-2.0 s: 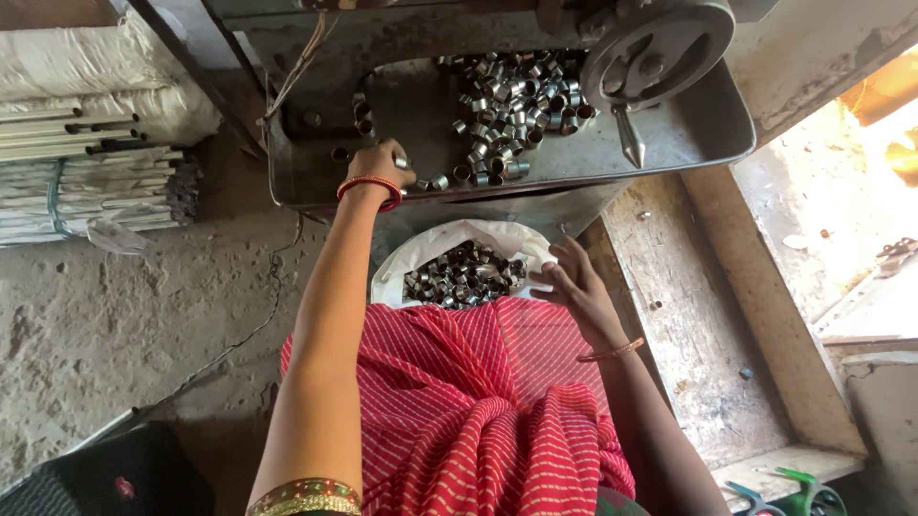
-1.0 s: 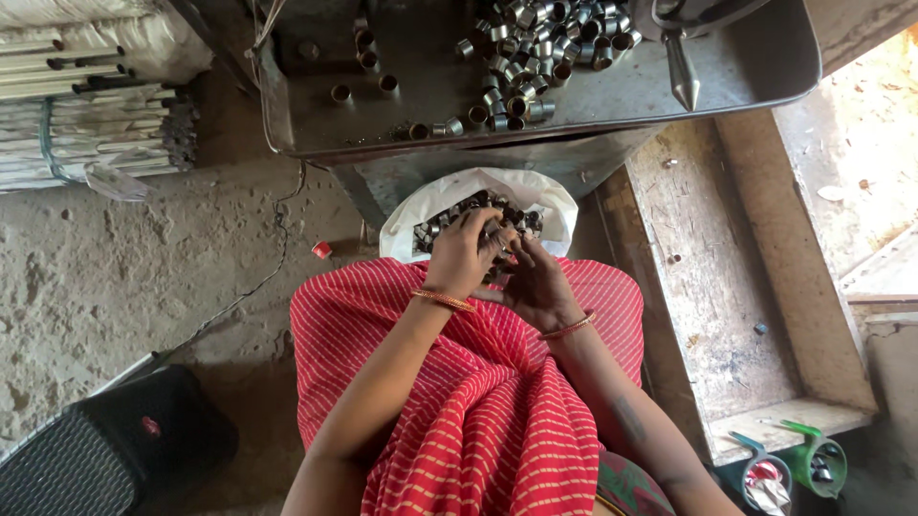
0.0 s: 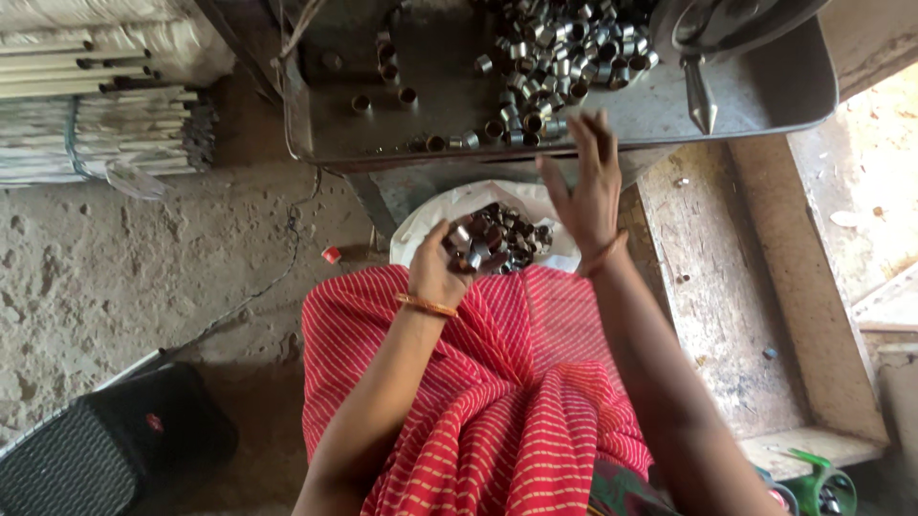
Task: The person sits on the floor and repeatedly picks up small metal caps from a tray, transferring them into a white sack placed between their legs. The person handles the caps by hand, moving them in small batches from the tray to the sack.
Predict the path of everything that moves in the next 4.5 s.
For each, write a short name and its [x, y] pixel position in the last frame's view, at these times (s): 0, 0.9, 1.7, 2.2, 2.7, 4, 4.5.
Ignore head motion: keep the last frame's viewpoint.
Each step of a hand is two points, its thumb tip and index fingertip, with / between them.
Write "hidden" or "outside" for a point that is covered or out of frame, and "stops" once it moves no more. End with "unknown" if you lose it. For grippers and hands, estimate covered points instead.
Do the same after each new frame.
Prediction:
handful of metal caps: [470, 247] [489, 251] [603, 263] [629, 273] [618, 278] [610, 282] [586, 278]
handful of metal caps: hidden hidden hidden [445, 120] [434, 128] [411, 111] [461, 204]
left hand: [445, 221]/[469, 219] [482, 231]/[496, 225] [414, 100]/[389, 79] [475, 152]/[454, 129] [443, 143]/[448, 138] [377, 55]/[414, 94] [417, 184]/[450, 190]
right hand: [539, 158]/[576, 116] [506, 248]/[495, 241] [618, 245]/[600, 246] [650, 258]/[630, 253] [630, 262]/[615, 256] [615, 270]/[601, 258] [599, 264]/[582, 257]

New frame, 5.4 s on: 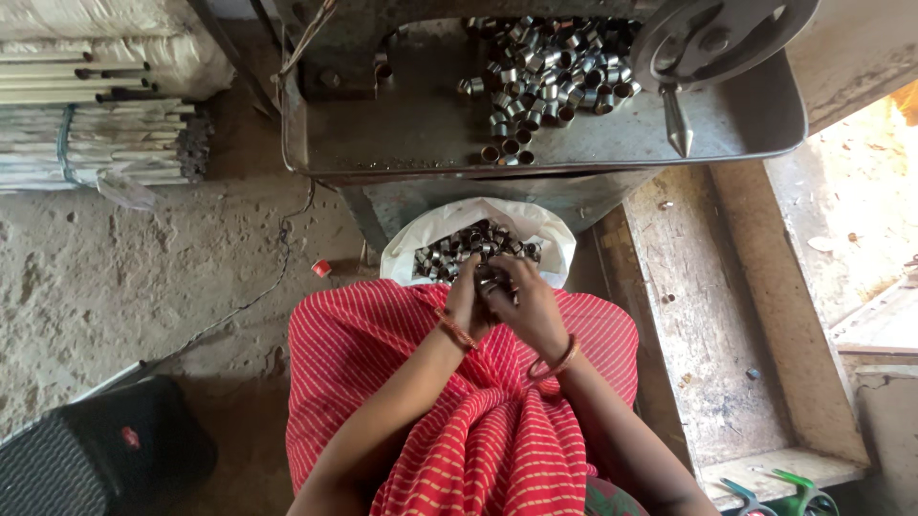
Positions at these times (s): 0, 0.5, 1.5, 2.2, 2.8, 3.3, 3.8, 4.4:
handful of metal caps: [492, 282] [483, 288] [476, 278] [466, 275] [506, 287] [486, 251] hidden hidden
handful of metal caps: hidden hidden [548, 116] [602, 125] [534, 251] [574, 275] [595, 324] [591, 315]
handful of metal caps: hidden hidden hidden hidden hidden hidden [490, 99] [482, 118]
left hand: [473, 251]/[500, 264] [482, 275]/[490, 271] [440, 255]/[477, 253] [431, 238]/[473, 242] [518, 267]/[515, 263] [496, 243]/[493, 232] [507, 140]/[495, 103] [484, 116]/[480, 104]
right hand: [495, 295]/[496, 263] [495, 299]/[495, 262] [505, 149]/[536, 99] [633, 109]/[615, 107] [529, 246]/[523, 245] [591, 241]/[568, 248] [602, 297]/[589, 302] [601, 293]/[585, 293]

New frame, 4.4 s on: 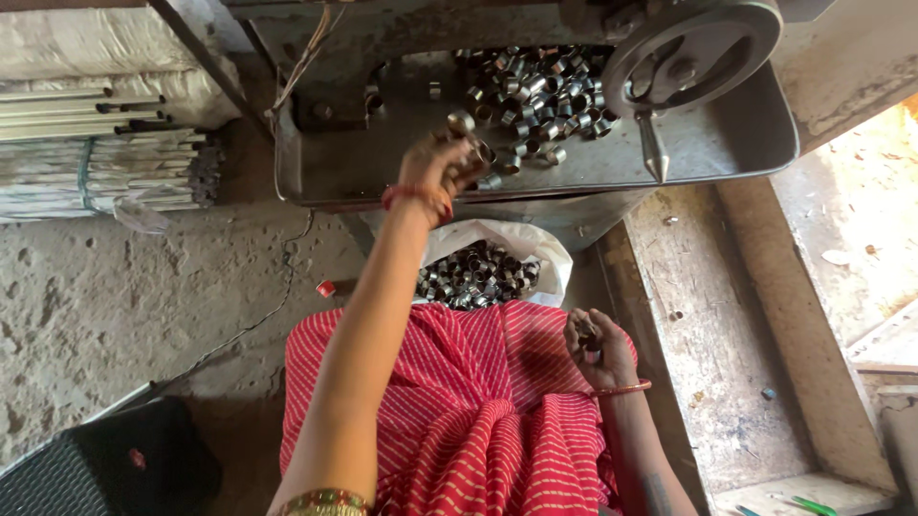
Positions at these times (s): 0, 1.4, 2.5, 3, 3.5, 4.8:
handful of metal caps: [587, 337] [529, 266] [523, 308] [547, 334] [542, 334] [558, 331]
handful of metal caps: [465, 146] [480, 298] hidden hidden hidden hidden
handful of metal caps: hidden hidden hidden [425, 162] [403, 155] [460, 280]
left hand: [466, 145]/[463, 133] [473, 272]/[482, 273] [517, 190]/[508, 184] [463, 169]/[447, 167] [412, 138]/[408, 127] [439, 239]/[459, 244]
right hand: [596, 314]/[581, 314] [533, 267]/[532, 256] [531, 281]/[518, 286] [555, 305]/[544, 314] [548, 304]/[537, 311] [570, 299]/[547, 305]

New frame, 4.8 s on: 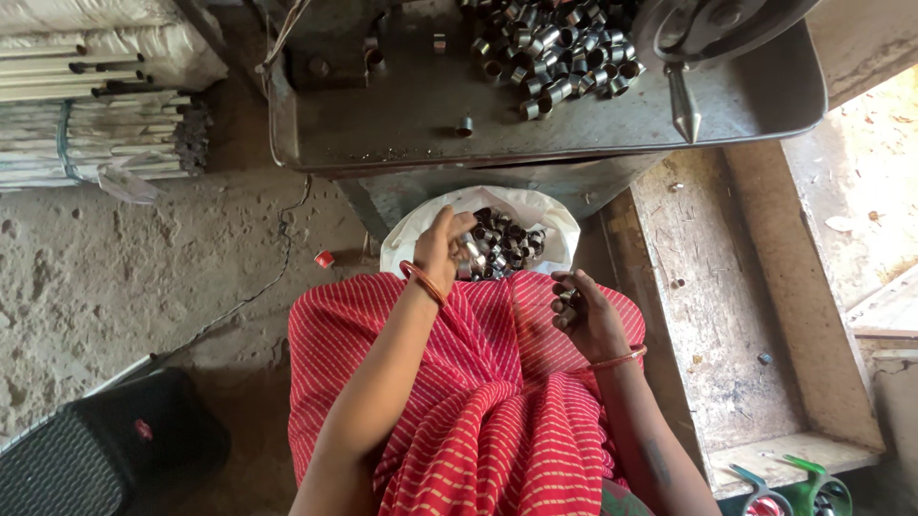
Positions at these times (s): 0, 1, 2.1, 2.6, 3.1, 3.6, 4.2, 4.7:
handful of metal caps: [568, 304] [602, 327] [559, 258] hidden hidden hidden hidden hidden
handful of metal caps: hidden [563, 126] [445, 174] [474, 233] hidden hidden hidden hidden
handful of metal caps: hidden hidden hidden hidden hidden [484, 56] [425, 103] [456, 180]
left hand: [447, 210]/[467, 215] [563, 141]/[572, 109] [421, 157]/[444, 147] [463, 215]/[480, 217] [480, 144]/[419, 72] [507, 100]/[484, 39] [403, 70]/[414, 81] [450, 159]/[465, 162]
right hand: [581, 272]/[557, 278] [621, 302]/[590, 301] [557, 263]/[548, 242] [543, 231]/[540, 207] [582, 119]/[639, 86] [594, 118]/[606, 101] [612, 113]/[626, 101] [634, 104]/[653, 92]

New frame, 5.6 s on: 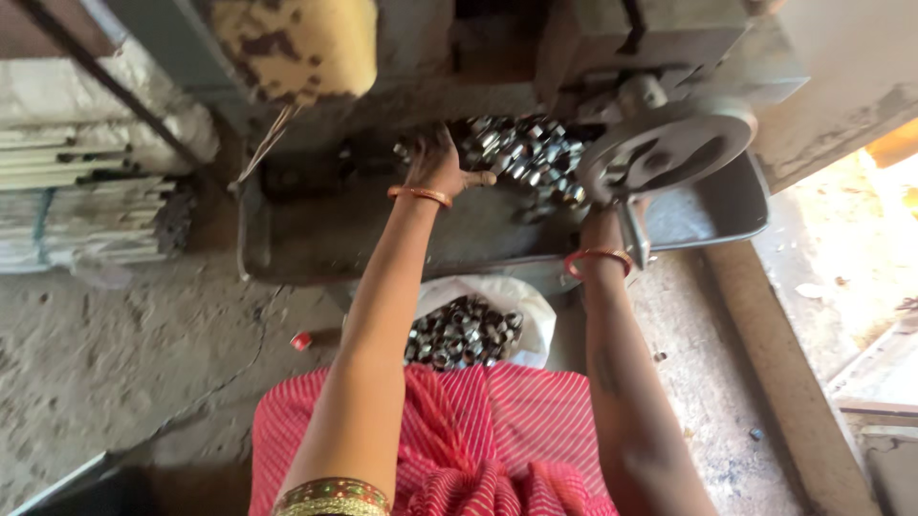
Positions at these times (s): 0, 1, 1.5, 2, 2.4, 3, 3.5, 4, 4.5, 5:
handful of metal caps: [448, 146] [392, 201] [453, 278] [452, 320] hidden hidden hidden hidden hidden hidden
handful of metal caps: hidden hidden hidden hidden [454, 191] [415, 222] [429, 225] [451, 324] hidden hidden
handful of metal caps: hidden hidden hidden hidden hidden hidden [559, 260] [484, 283] [534, 298] [600, 364]
handful of metal caps: hidden hidden hidden hidden hidden hidden hidden [488, 244] [488, 244] [536, 219]
left hand: [498, 180]/[438, 106] [363, 191]/[380, 186] [448, 286]/[459, 287] [450, 327]/[453, 330] [484, 219]/[476, 176] [438, 245]/[429, 233] [444, 207]/[434, 233] [420, 302]/[450, 295] [448, 289]/[452, 281] [572, 231]/[553, 217]
right hand: [596, 214]/[602, 200] [595, 192]/[626, 186] [602, 191]/[623, 179] [598, 188]/[631, 184] [596, 185]/[620, 170] [600, 182]/[626, 180] [575, 264]/[571, 236] [469, 295]/[470, 262] [530, 293]/[525, 268] [604, 351]/[594, 331]

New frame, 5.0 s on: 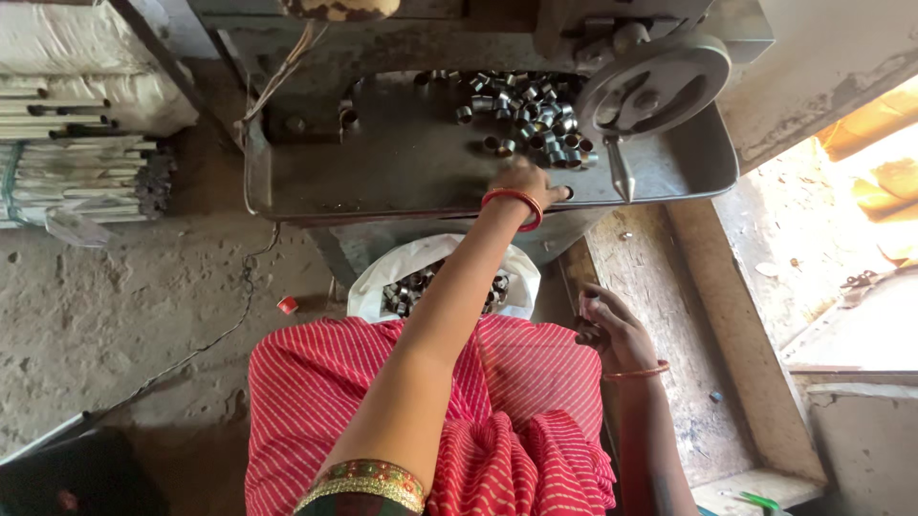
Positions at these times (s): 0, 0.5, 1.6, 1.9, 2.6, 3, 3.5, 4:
handful of metal caps: [590, 318] [573, 306] hidden hidden hidden hidden hidden hidden
handful of metal caps: [534, 178] [487, 206] [468, 282] hidden hidden hidden hidden hidden
handful of metal caps: hidden hidden hidden hidden hidden [510, 144] [395, 138] [426, 171]
left hand: [567, 194]/[548, 183] [478, 175]/[492, 184] [477, 309]/[479, 287] [526, 197]/[524, 179] [527, 79]/[491, 71] [527, 165]/[512, 134] [374, 122]/[379, 123] [405, 147]/[405, 145]
right hand: [594, 304]/[584, 289] [575, 288]/[567, 271] [556, 174]/[570, 172] [537, 171]/[556, 166] [544, 162]/[583, 145] [551, 165]/[579, 154] [562, 165]/[574, 153] [562, 157]/[577, 145]

